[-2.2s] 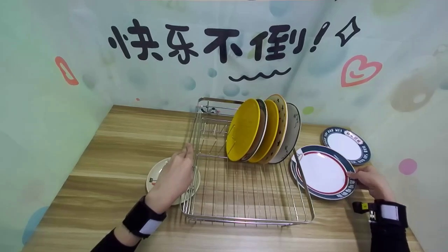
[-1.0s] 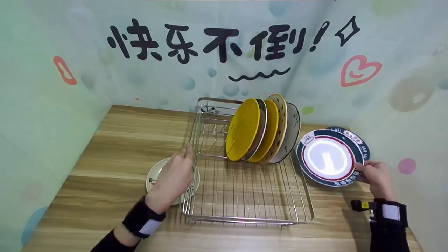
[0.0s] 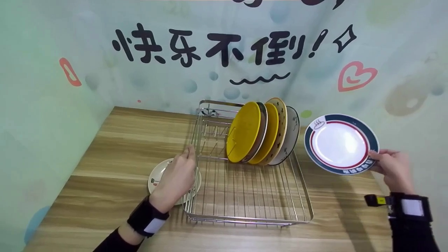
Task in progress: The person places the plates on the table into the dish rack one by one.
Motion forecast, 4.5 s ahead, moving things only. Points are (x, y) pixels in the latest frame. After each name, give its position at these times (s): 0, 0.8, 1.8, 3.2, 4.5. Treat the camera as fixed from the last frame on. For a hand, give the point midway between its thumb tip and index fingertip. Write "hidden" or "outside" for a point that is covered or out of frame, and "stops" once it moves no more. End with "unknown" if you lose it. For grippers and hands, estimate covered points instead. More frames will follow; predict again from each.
white plate with teal rim and red ring: (342, 144) (344, 107) (280, 108) (248, 117) (237, 126)
right hand: (365, 148) (376, 97) (307, 88) (270, 91) (245, 99)

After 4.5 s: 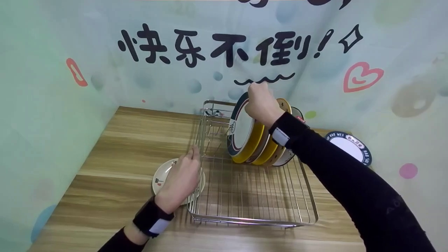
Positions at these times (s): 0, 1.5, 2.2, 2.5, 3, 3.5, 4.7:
right hand: (250, 100) (248, 97) (271, 86) (277, 90) (301, 103) (338, 136) (348, 164)

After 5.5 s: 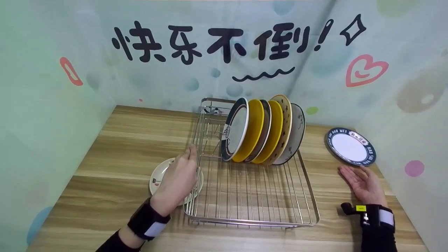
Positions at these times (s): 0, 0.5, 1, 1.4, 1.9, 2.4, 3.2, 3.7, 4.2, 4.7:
small white plate with lettered teal rim: (350, 146) (350, 146) (349, 145) (350, 145) (350, 146) (352, 145) (352, 130) (355, 119) (362, 105) (329, 90)
right hand: (353, 159) (352, 159) (353, 154) (351, 154) (351, 156) (353, 154) (357, 142) (361, 133) (375, 121) (351, 102)

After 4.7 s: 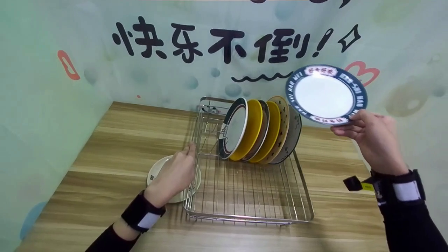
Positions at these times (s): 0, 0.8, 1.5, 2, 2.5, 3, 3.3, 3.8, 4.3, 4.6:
small white plate with lettered teal rim: (326, 96) (273, 93) (242, 106) (232, 116) (229, 127) (225, 134) (222, 133) (225, 130) stops
right hand: (345, 108) (296, 96) (262, 97) (237, 95) (233, 100) (227, 107) (227, 108) (262, 113) (302, 153) (295, 158)

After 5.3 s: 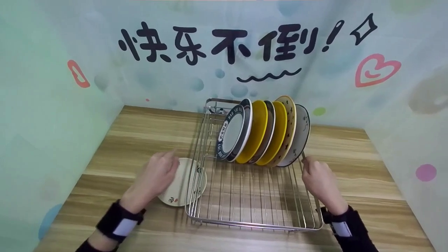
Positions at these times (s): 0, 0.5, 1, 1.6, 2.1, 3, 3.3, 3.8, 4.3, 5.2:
small cream plate with printed motifs: (181, 182) (181, 182) (181, 182) (180, 182) (171, 175) (163, 118) (181, 120) (210, 142) (224, 158) (227, 158)
left hand: (178, 150) (152, 160) (159, 166) (161, 170) (148, 166) (142, 124) (159, 126) (184, 142) (198, 154) (201, 156)
right hand: (303, 160) (303, 159) (304, 159) (303, 159) (303, 160) (303, 161) (308, 154) (309, 157) (302, 165) (277, 152)

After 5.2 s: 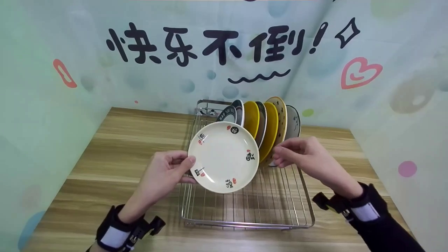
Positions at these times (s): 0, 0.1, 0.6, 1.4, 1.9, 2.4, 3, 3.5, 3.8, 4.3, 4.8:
small cream plate with printed motifs: (223, 157) (224, 156) (228, 160) (231, 157) (237, 138) (235, 115) (224, 119) (215, 128) (214, 129) (212, 132) hidden
left hand: (196, 155) (197, 155) (202, 158) (200, 153) (185, 146) stops
right hand: (273, 148) (265, 150) (252, 157) (255, 152) (260, 135) (258, 107) (229, 100) (221, 109) (220, 106) (215, 107) unknown

